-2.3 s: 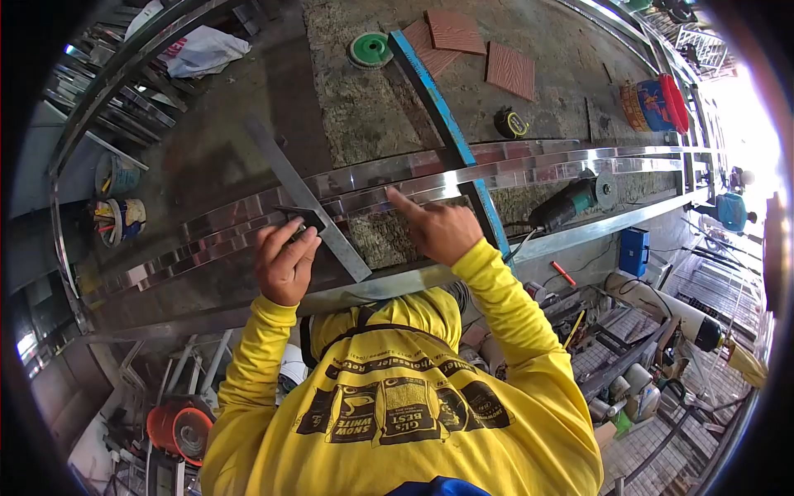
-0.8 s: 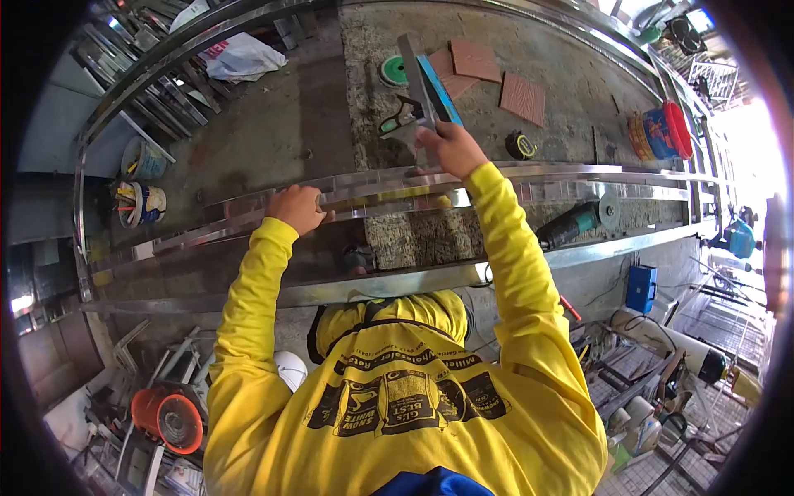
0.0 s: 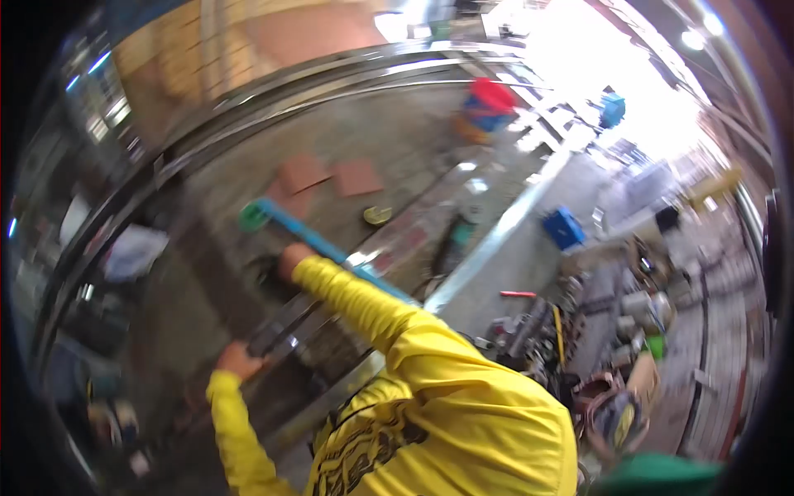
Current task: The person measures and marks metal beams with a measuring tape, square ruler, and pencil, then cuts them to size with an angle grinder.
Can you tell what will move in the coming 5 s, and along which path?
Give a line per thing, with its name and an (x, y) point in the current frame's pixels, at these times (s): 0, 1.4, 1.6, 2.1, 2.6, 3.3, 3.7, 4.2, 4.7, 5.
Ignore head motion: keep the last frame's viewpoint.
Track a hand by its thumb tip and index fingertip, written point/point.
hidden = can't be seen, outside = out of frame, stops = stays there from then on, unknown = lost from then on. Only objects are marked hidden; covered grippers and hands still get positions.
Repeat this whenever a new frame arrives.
green angle grinder: (459, 236) (461, 227) (460, 227) (482, 246) (474, 322) (475, 334) (436, 305) (386, 318) (369, 331) (361, 334)
long stainless steel square tube: (333, 310) (332, 284) (332, 284) (332, 284) (332, 284) (332, 284) (332, 284) (342, 315) (352, 320) (356, 325)
left hand: (269, 360)/(252, 350) (317, 354)/(310, 353) (338, 343)/(333, 345) (403, 326)/(398, 321) (481, 397)/(478, 355) (466, 410)/(454, 371) (447, 381)/(430, 357) (280, 342)/(269, 335) (279, 348)/(274, 336) (280, 348)/(275, 338)
right hand: (282, 271)/(288, 268) (439, 247)/(467, 244) (440, 243)/(468, 242) (470, 259)/(476, 254) (479, 359)/(508, 329) (513, 335)/(465, 312) (464, 278)/(421, 291) (390, 293)/(374, 296) (363, 314)/(361, 304) (352, 316)/(352, 304)

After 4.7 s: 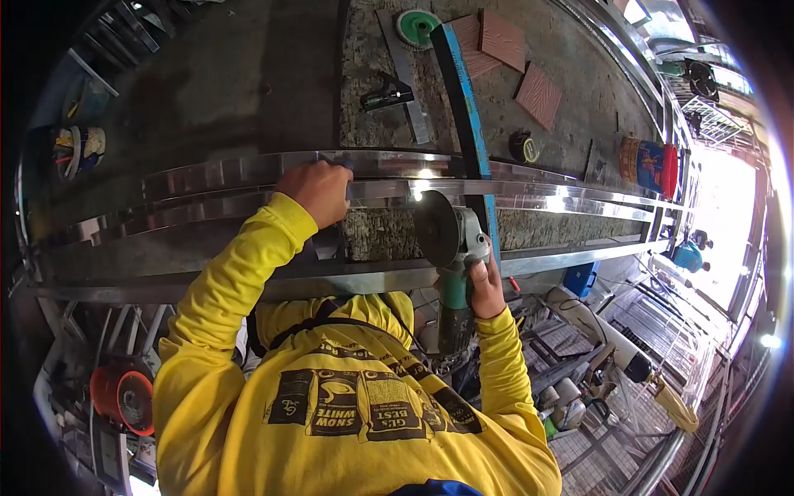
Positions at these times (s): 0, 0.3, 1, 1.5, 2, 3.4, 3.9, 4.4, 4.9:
long stainless steel square tube: (397, 190) (396, 197) (397, 204) (396, 206) (396, 207) (402, 208) stops
right hand: (477, 262)/(467, 233) (471, 260)/(463, 228) (466, 259)/(464, 226) (465, 257)/(462, 225) (465, 257)/(462, 228) (465, 256)/(466, 231) (466, 251)/(466, 230) stops

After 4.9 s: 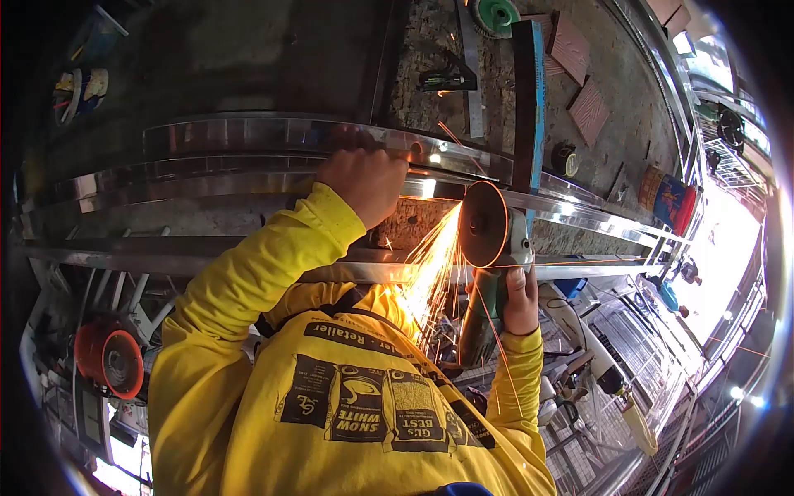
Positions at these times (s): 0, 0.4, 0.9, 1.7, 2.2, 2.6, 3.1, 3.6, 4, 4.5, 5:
green angle grinder: (491, 267) (492, 267) (493, 266) (494, 264) (496, 263) (494, 262) (509, 264) (505, 286) (487, 290) (479, 287) (480, 283)
long stainless steel square tube: (427, 188) (427, 189) (426, 188) (425, 189) (424, 188) (424, 187) (445, 199) (463, 202) (442, 201) (434, 201) (429, 203)
left hand: (389, 179)/(388, 174) (385, 186)/(387, 178) (388, 181)/(387, 177) (390, 178)/(384, 179) (388, 179)/(385, 178) (388, 178)/(383, 180) (386, 197)/(398, 172) (380, 193)/(392, 172) (385, 206)/(381, 183) (379, 204)/(378, 186) (380, 195)/(378, 193)
right hand: (513, 268)/(508, 239) (512, 267)/(511, 237) (515, 265)/(514, 235) (521, 260)/(502, 241) (522, 260)/(506, 238) (517, 259)/(512, 233) (541, 259)/(531, 223) (526, 289)/(527, 259) (512, 300)/(508, 259) (502, 295)/(500, 251) (504, 291)/(501, 248)

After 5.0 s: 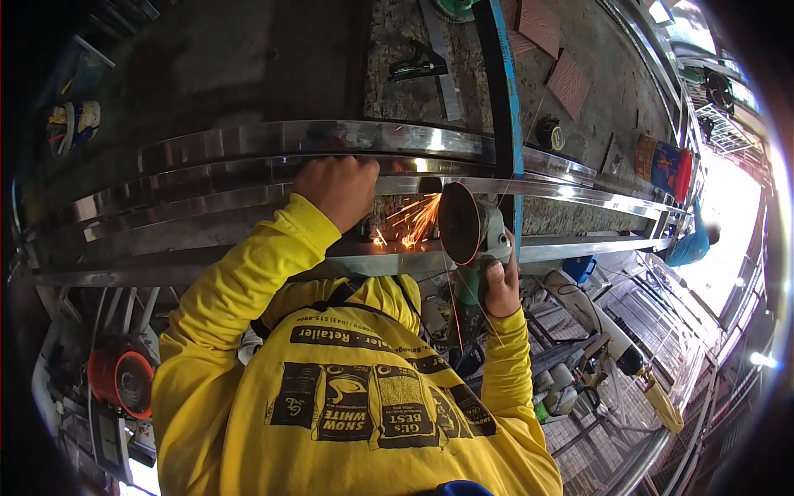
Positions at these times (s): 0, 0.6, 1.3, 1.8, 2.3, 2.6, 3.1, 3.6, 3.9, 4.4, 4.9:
green angle grinder: (471, 260) (475, 258) (476, 253) (478, 254) (478, 251) (480, 251) (479, 250) (478, 248) (478, 247) (496, 242) (480, 271)
right hand: (496, 264)/(491, 225) (498, 262)/(490, 229) (497, 258)/(500, 220) (499, 258)/(494, 226) (497, 253)/(502, 219) (499, 251)/(506, 222) (498, 253)/(494, 222) (500, 247)/(495, 218) (503, 246)/(487, 226) (539, 242)/(499, 221) (506, 277)/(502, 236)

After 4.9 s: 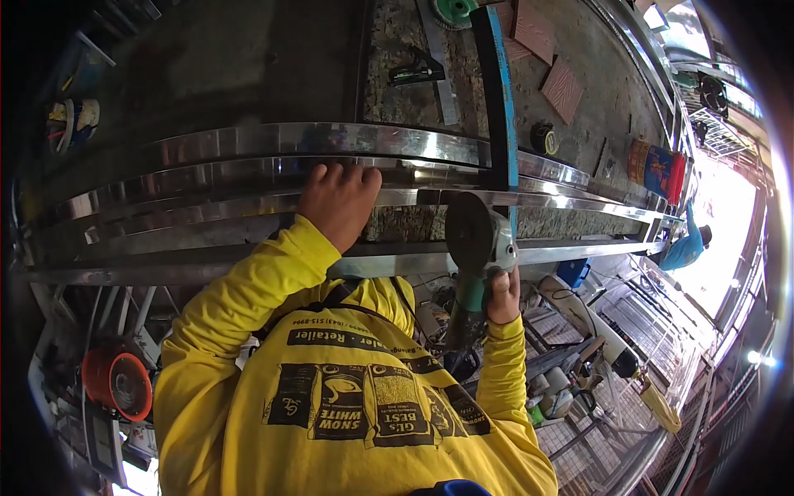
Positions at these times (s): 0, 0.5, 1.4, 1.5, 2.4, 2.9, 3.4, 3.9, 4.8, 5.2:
green angle grinder: (476, 272) (465, 269) (467, 263) (467, 263) (469, 261) (471, 262) (468, 261) (469, 259) (468, 258) (474, 254)
left hand: (362, 195)/(365, 178) (362, 203)/(357, 193) stops
right hand: (502, 276)/(498, 238) (486, 278)/(488, 234) (487, 274)/(488, 236) (488, 274)/(487, 235) (486, 269)/(491, 235) (486, 270)/(495, 237) (487, 267)/(489, 233) (487, 266)/(489, 230) (490, 262)/(490, 229) (500, 252)/(491, 227)

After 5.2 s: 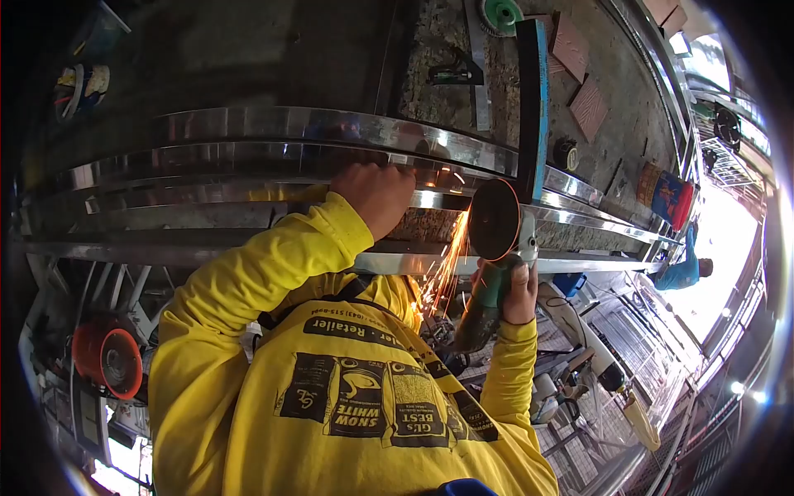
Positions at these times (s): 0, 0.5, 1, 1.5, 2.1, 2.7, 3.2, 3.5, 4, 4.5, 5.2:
green angle grinder: (496, 263) (516, 282) (489, 285) (482, 285) (480, 282) (483, 282) (482, 286) (479, 284) (482, 282) stops
right hand: (524, 265)/(513, 238) (544, 298)/(541, 253) (515, 300)/(514, 253) (508, 301)/(507, 252) (504, 296)/(508, 248) (509, 297)/(509, 249) (507, 300)/(504, 256) (503, 298)/(505, 254) (505, 297)/(509, 252) (505, 290)/(510, 252) (505, 290)/(511, 252)

